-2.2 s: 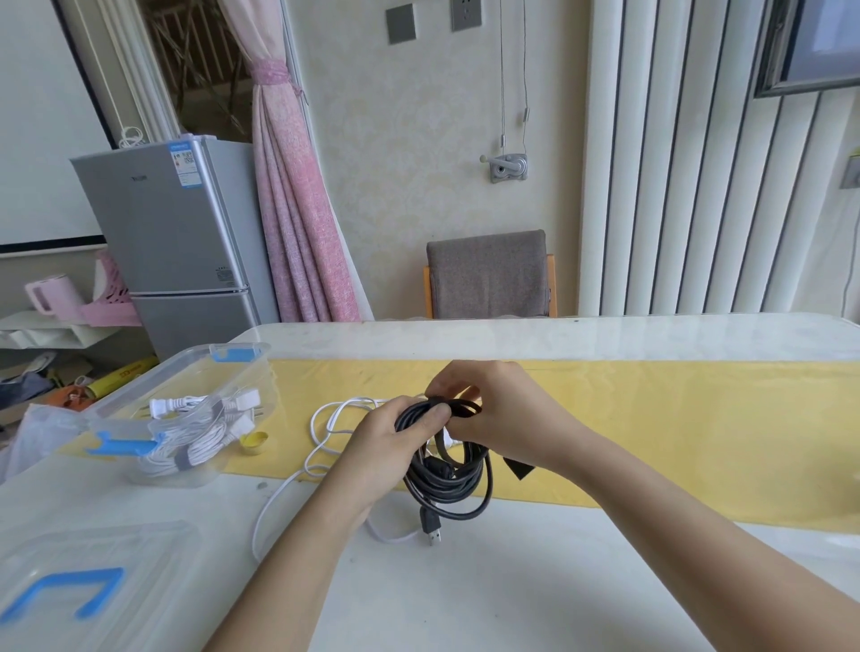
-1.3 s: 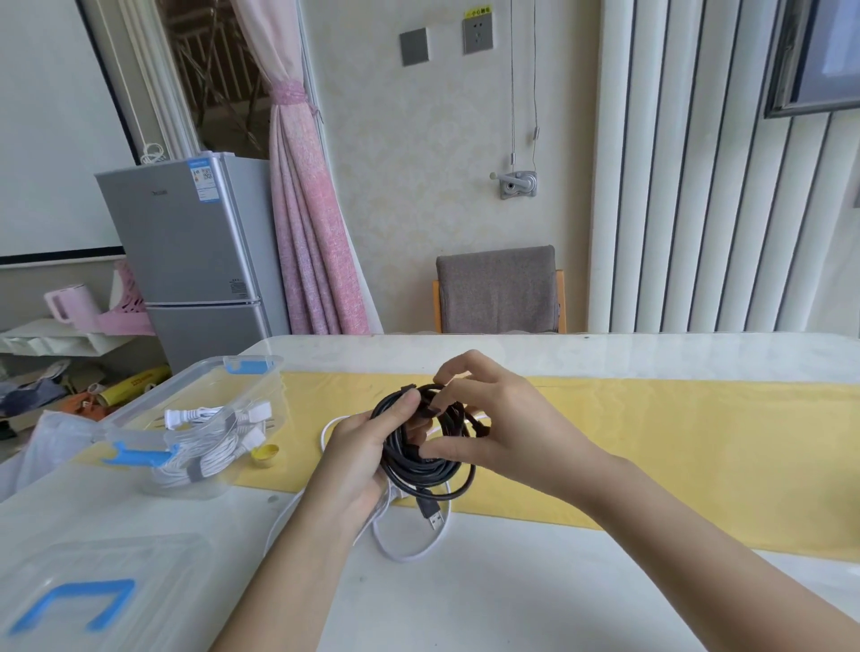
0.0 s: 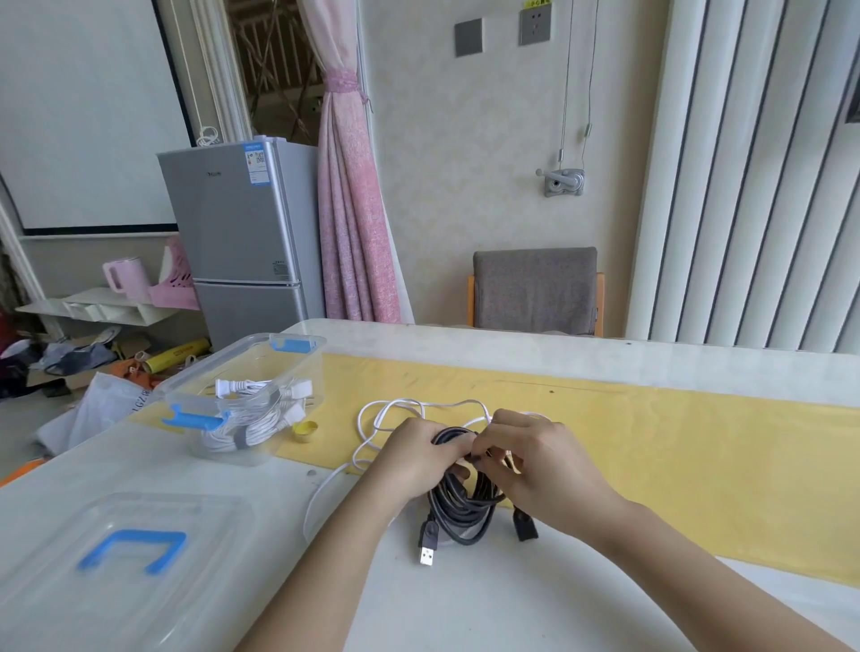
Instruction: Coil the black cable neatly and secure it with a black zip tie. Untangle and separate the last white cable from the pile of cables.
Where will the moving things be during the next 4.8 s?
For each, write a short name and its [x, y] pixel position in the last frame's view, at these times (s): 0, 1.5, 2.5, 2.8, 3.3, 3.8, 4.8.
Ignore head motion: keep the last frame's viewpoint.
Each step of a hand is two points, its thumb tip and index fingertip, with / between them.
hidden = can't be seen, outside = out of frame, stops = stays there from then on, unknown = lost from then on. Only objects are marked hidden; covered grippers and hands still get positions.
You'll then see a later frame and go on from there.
black USB cable: [462, 495] [457, 469] [481, 466] [477, 452] [452, 442] [468, 443] [241, 323]
left hand: [477, 433]/[471, 466] [476, 418]/[457, 420] [501, 436]/[479, 415] [490, 415]/[471, 407] [471, 395]/[455, 392] [486, 411]/[470, 393] [219, 327]/[225, 325]
right hand: [479, 460]/[471, 464] [492, 434]/[497, 441] [502, 410]/[500, 425] [507, 404]/[495, 400] [478, 415]/[465, 375] [488, 408]/[490, 412] [486, 460]/[486, 442]

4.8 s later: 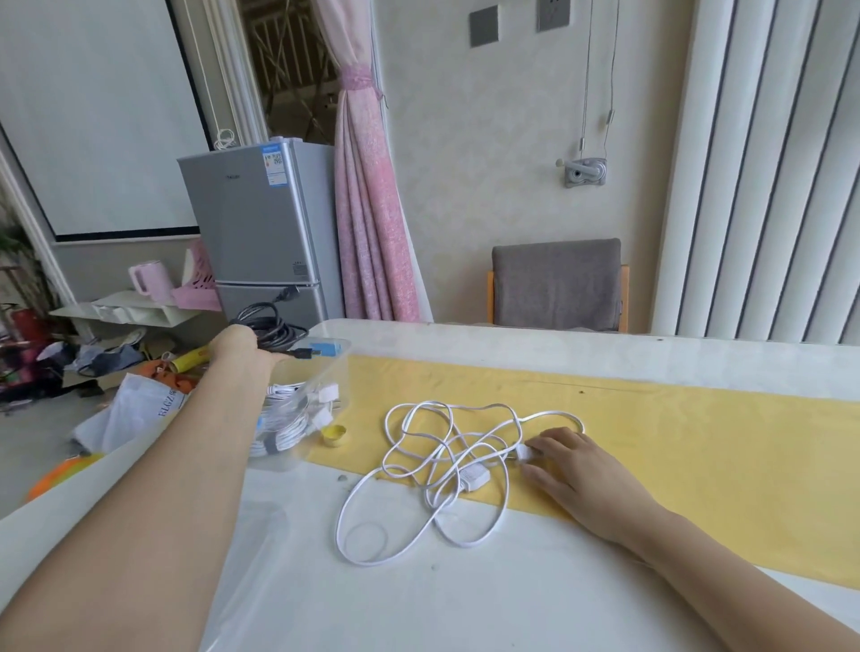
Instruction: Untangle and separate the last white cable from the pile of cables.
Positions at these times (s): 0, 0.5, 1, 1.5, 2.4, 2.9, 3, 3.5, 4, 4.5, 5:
black USB cable: [267, 328] [284, 350] [285, 368] stops
white extension cable: [443, 464] [443, 464] [470, 468] [559, 385] [600, 480] [633, 468] [627, 471] [572, 448] [639, 500] [593, 467] [696, 499]
left hand: [248, 334]/[252, 330] [322, 359]/[312, 363] [491, 463]/[475, 471] [488, 303]/[484, 304] [487, 405]/[495, 427] [556, 425]/[563, 452] [528, 407]/[538, 437] [412, 418]/[410, 415] [650, 431]/[645, 488] [424, 324]/[437, 335] [548, 434]/[589, 412]
right hand: [520, 467]/[518, 446] [523, 469]/[507, 423] [634, 461]/[632, 471] [759, 436]/[733, 405] [680, 390]/[671, 405] [673, 346]/[662, 349] [663, 363]/[654, 364] [770, 301]/[724, 315] [676, 380]/[668, 409] [681, 327]/[707, 380] [613, 441]/[592, 356]

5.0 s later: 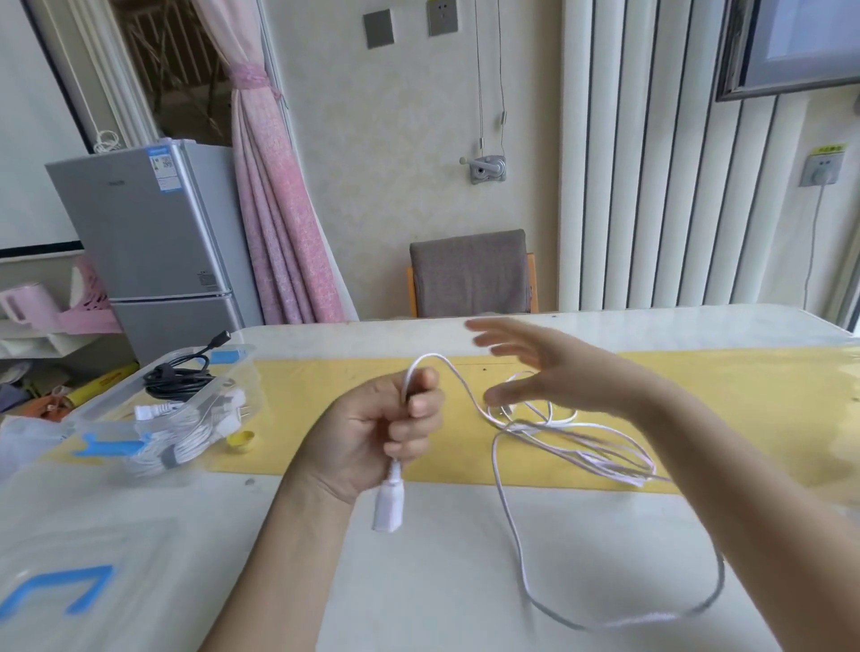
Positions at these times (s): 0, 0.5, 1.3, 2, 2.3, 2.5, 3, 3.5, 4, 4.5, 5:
white extension cable: [537, 437] [558, 433] [531, 438] [496, 483] [493, 503] [496, 511] [523, 467] [519, 453] [497, 491] [508, 504] [511, 447]
left hand: [423, 402]/[453, 377] [360, 331]/[396, 337] [447, 368]/[425, 447] [369, 335]/[414, 320] [345, 336]/[383, 331] [380, 350]/[413, 349] [449, 387]/[464, 450] [392, 363]/[365, 399] [334, 339]/[322, 346] [413, 361]/[433, 389] [475, 382]/[454, 466]
right hand: [482, 401]/[464, 329] [401, 431]/[420, 436] [464, 347]/[469, 351] [456, 436]/[473, 439] [429, 457]/[456, 467] [414, 471]/[426, 484] [541, 319]/[535, 327] [495, 359]/[502, 362] [419, 440]/[445, 472] [424, 463]/[459, 488] [516, 333]/[516, 338]

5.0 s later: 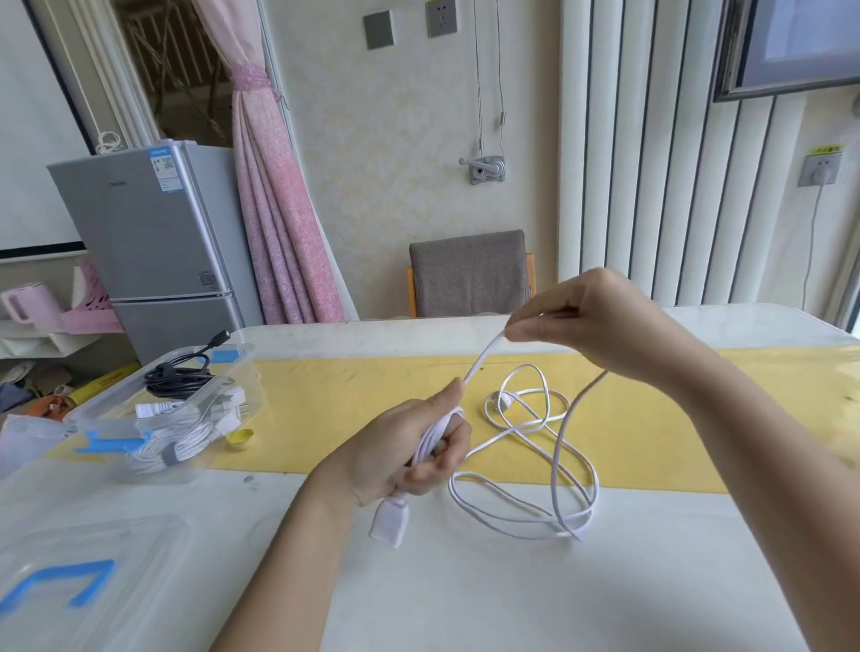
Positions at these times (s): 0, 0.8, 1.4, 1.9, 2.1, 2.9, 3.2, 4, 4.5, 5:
white extension cable: [504, 444] [496, 468] [514, 500] [524, 413] [521, 408] [456, 437] [502, 408] [515, 434] [504, 415] [386, 433]
left hand: [469, 380]/[448, 462] [378, 338]/[392, 358] [430, 360]/[452, 407] [404, 385]/[411, 431] [416, 387]/[430, 444] [359, 355]/[355, 353] [354, 361]/[396, 361] [464, 366]/[495, 459] [395, 369]/[400, 362] [347, 374]/[381, 341]
right hand: [510, 332]/[510, 336] [458, 418]/[486, 428] [442, 452]/[434, 467] [518, 376]/[514, 368] [563, 316]/[556, 308] [487, 439]/[496, 457] [445, 476]/[455, 482] [492, 344]/[507, 344] [500, 364]/[496, 387] [442, 449]/[433, 469]

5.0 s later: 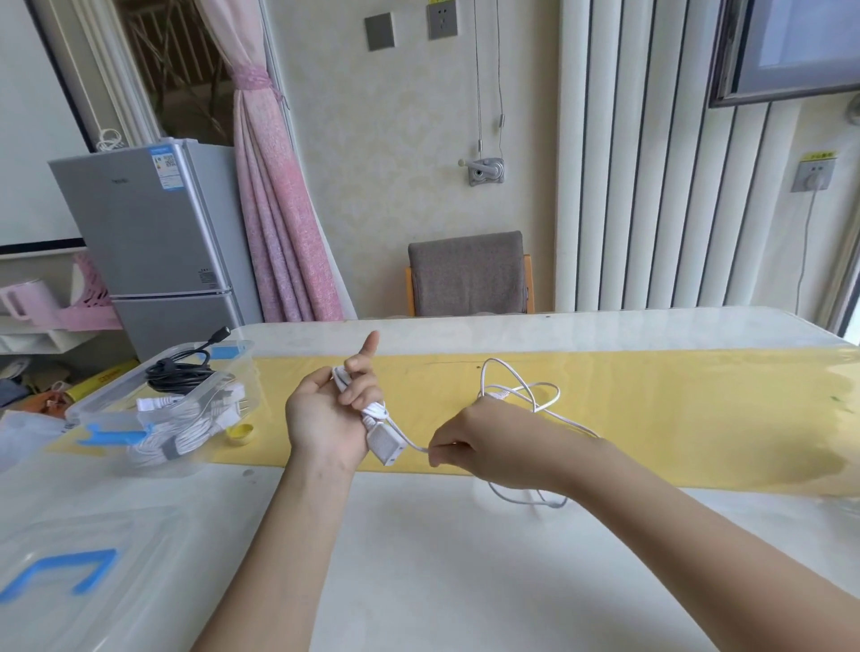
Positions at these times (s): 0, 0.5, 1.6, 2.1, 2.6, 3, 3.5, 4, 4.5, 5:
white extension cable: [383, 428] [455, 424] [385, 404] [428, 387] [466, 414] [465, 422] [395, 399] [432, 393] [424, 405] [450, 432]
left hand: [345, 369]/[379, 338] [446, 409]/[465, 445] [385, 350]/[426, 332] [460, 387]/[467, 420] [458, 376]/[476, 441] [470, 378]/[439, 430] [358, 328]/[372, 353] [473, 389]/[438, 426] [457, 387]/[422, 432] [474, 396]/[450, 454]
right hand: [437, 443]/[428, 462] [469, 415]/[471, 425] [470, 418]/[481, 443] [435, 463]/[433, 472] [488, 391]/[484, 389] [535, 325]/[528, 321] [461, 437]/[459, 443] [454, 465]/[451, 471] [502, 404]/[498, 405] [510, 355]/[517, 357]

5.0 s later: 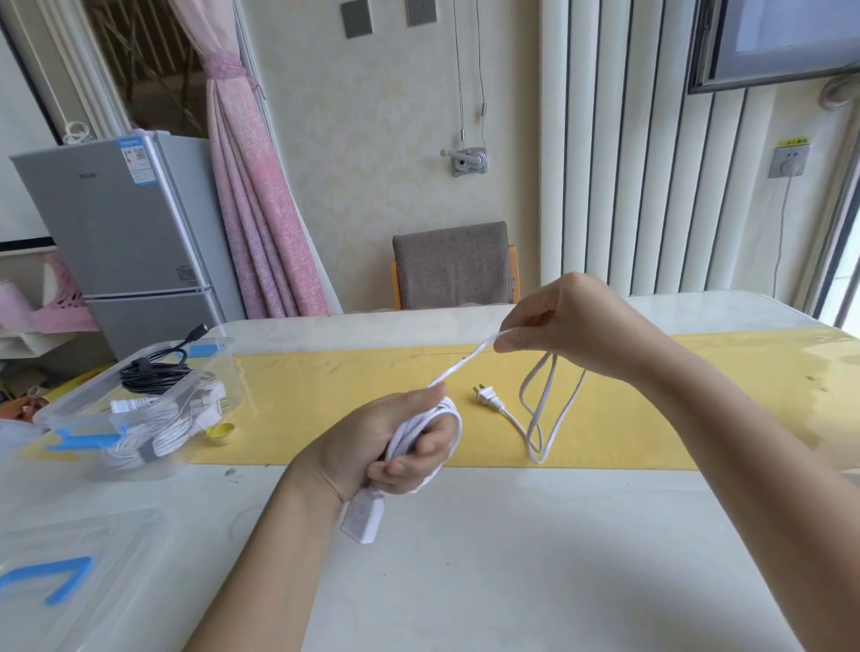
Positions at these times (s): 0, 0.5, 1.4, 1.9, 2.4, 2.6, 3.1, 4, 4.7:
white extension cable: [433, 423] [401, 392] [423, 406] [370, 391] [390, 370] [377, 377] [420, 451] [364, 387] [368, 420]
left hand: [455, 386]/[432, 445] [377, 325]/[402, 362] [414, 340]/[426, 437] [326, 304]/[346, 363] [421, 356]/[424, 395] [407, 384]/[397, 428] [443, 466]/[406, 510] [341, 351]/[320, 366] [357, 348]/[393, 358]
right hand: [493, 344]/[499, 345] [493, 358]/[482, 361] [493, 309]/[495, 336] [440, 392]/[458, 409] [437, 450]/[418, 474] [475, 434]/[447, 461] [578, 337]/[546, 349] [532, 396]/[516, 421] [467, 469]/[467, 490]

